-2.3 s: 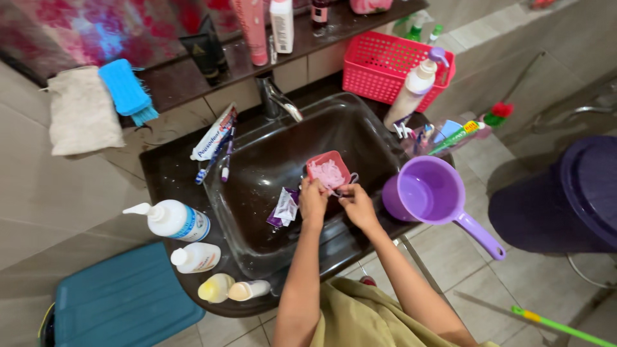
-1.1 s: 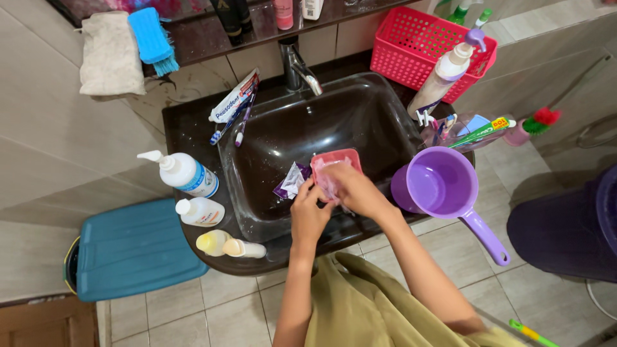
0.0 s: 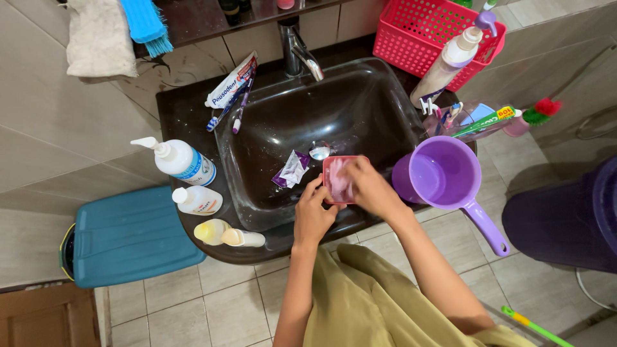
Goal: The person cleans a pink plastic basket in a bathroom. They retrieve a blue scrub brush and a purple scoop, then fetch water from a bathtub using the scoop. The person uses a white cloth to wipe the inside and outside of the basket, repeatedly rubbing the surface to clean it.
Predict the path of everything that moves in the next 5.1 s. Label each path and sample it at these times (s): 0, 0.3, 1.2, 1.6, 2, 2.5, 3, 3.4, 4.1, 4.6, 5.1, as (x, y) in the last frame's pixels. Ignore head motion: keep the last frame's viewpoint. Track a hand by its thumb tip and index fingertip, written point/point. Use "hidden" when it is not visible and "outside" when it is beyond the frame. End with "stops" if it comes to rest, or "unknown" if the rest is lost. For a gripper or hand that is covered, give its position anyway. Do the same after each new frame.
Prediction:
small pink soap dish: (341, 178) (347, 176) (344, 184) (348, 188) (351, 184) (349, 182) (339, 149) (334, 151) stops
left hand: (342, 205)/(327, 201) (342, 208)/(328, 199) (342, 210)/(329, 207) (344, 211)/(331, 207) (342, 212)/(331, 207) (334, 215)/(319, 193) (322, 224)/(308, 212) (310, 217)/(298, 205) (290, 234)/(280, 226) (307, 214)/(296, 205) (343, 149)/(334, 133)
right hand: (354, 188)/(343, 171) (347, 200)/(337, 186) (349, 186)/(343, 170) (359, 169)/(355, 168) (338, 203)/(331, 184) (345, 212)/(333, 201) (337, 170)/(329, 165) (333, 172)/(326, 166) (290, 193)/(272, 165) (297, 184)/(281, 163) (409, 128)/(406, 103)

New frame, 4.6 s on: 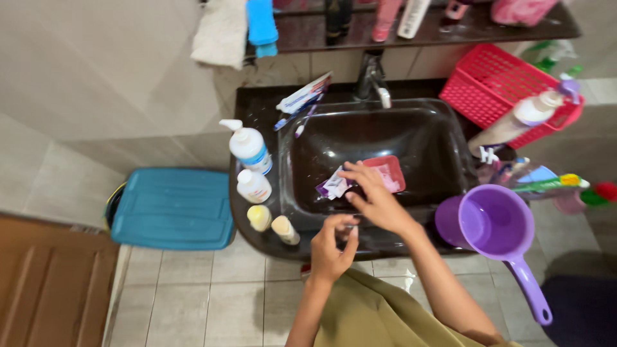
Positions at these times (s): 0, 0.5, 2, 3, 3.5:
pink perforated plastic basket: (506, 94) (506, 94) (590, 103) (512, 82) (388, 132)
left hand: (355, 228)/(347, 217) (402, 176)/(397, 159) (509, 130)/(500, 92) (408, 119)/(390, 76) (340, 147)/(312, 131)
right hand: (350, 198)/(340, 175) (475, 170)/(477, 146) outside outside (435, 84)/(416, 81)

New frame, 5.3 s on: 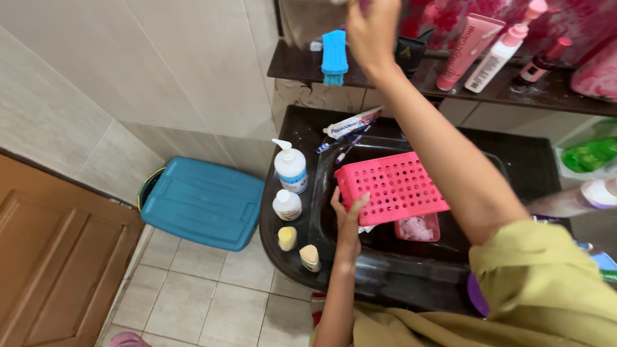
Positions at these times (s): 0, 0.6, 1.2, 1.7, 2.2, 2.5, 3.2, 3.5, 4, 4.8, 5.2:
pink perforated plastic basket: (395, 188) (400, 196) (398, 203) (404, 196) (399, 197) (401, 196) (405, 192) (393, 190) (405, 193) (428, 216) (407, 194)
white cloth: (313, 21) (484, 183) (439, 194) (397, 194) (432, 183) (397, 205) (400, 213) (488, 200) (413, 212) (423, 175) (448, 193)
left hand: (365, 197)/(342, 186) (370, 208)/(341, 189) (369, 219)/(336, 186) (363, 215)/(335, 187) (362, 216)/(333, 187) (362, 213)/(332, 188) (355, 212)/(339, 196) (349, 213)/(336, 196) (364, 210)/(334, 186) (376, 195)/(380, 185) (370, 170)/(376, 183)
right hand: outside (515, 169)/(492, 159) (446, 187)/(454, 169) (394, 197)/(405, 183) (426, 182)/(442, 177) (393, 205)/(409, 196) (399, 212)/(414, 206) (487, 186)/(507, 186) (407, 213)/(421, 199) (417, 154)/(428, 160) (443, 178)/(461, 160)

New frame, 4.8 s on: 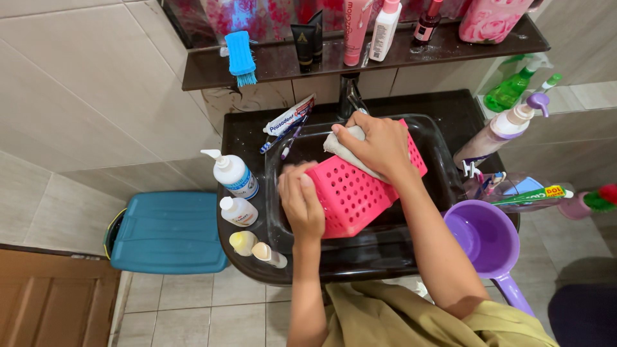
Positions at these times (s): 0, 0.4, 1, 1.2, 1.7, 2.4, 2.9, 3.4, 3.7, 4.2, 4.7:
pink perforated plastic basket: (359, 183) (336, 169) (353, 153) (351, 160) (346, 151) (355, 142) (337, 140) (322, 123) (315, 126) (314, 130) (321, 148)
white cloth: (347, 147) (362, 157) (333, 184) (354, 153) (373, 190) (407, 180) (402, 172) (382, 176) (382, 165) (399, 161) (405, 158)
left hand: (305, 177)/(309, 166) (296, 155)/(307, 166) (289, 160)/(305, 181) (289, 161)/(306, 179) (267, 164)/(293, 180) (345, 214)/(350, 189) (372, 201)/(345, 158) (364, 188)/(344, 160) (353, 184)/(336, 158) (343, 185)/(326, 151) (346, 177)/(337, 155)
right hand: (335, 130)/(350, 133) (354, 145)/(368, 124) (326, 185)/(332, 169) (344, 148)/(355, 140) (363, 187)/(370, 178) (404, 161)/(408, 152) (387, 170)/(398, 160) (369, 172)/(378, 163) (373, 163)/(380, 154) (406, 136)/(410, 137) (414, 147)/(422, 114)

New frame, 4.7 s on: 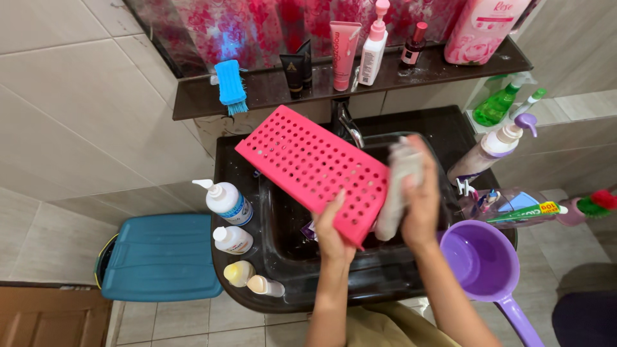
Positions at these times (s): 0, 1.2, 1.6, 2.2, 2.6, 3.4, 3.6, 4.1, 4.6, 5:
pink perforated plastic basket: (314, 173) (345, 205) (334, 203) (351, 220) (352, 232) (357, 233) (354, 230) (354, 223) (349, 217) (329, 187)
white cloth: (399, 186) (406, 198) (392, 203) (408, 217) (396, 217) (399, 211) (401, 197) (413, 204) (399, 203) (396, 232)
left hand: (342, 203)/(332, 180) (295, 204)/(314, 176) (353, 229)/(348, 196) (328, 236)/(330, 221) (326, 242)/(330, 234) (329, 236)/(332, 241) (326, 234)/(329, 238) (333, 239)/(336, 225) (330, 240)/(335, 234) (296, 230)/(301, 223)
right hand: (407, 176)/(414, 141) (425, 163)/(398, 167) (409, 175)/(388, 172) (384, 206)/(372, 168) (379, 185)/(372, 182) (381, 176)/(380, 172) (395, 154)/(398, 148) (408, 171)/(419, 162) (381, 187)/(390, 182) (394, 199)/(405, 197)

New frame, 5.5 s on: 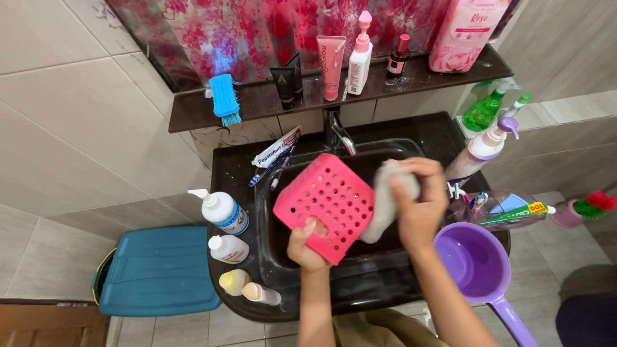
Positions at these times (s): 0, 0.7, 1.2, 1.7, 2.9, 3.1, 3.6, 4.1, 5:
pink perforated plastic basket: (325, 207) (326, 203) (328, 200) (333, 206) (329, 208) (329, 214) (335, 213) (314, 200) (316, 197)
white cloth: (389, 196) (367, 220) (366, 183) (381, 203) (384, 239) (381, 228) (396, 217) (385, 241) (351, 204)
left hand: (305, 227)/(313, 231) (314, 217)/(325, 229) (308, 207)/(326, 187) (294, 206)/(326, 183) (274, 203)/(294, 185) (281, 212)/(293, 197) (276, 226)/(286, 209) (268, 227)/(274, 210) (287, 230)/(294, 212)
right hand: (394, 175)/(403, 171) (359, 215)/(370, 212) (356, 176)/(368, 170) (376, 168)/(383, 167) (393, 201)/(384, 195) (397, 197)/(394, 192) (425, 189)/(413, 190) (407, 208)/(394, 210) (340, 175)/(346, 168)

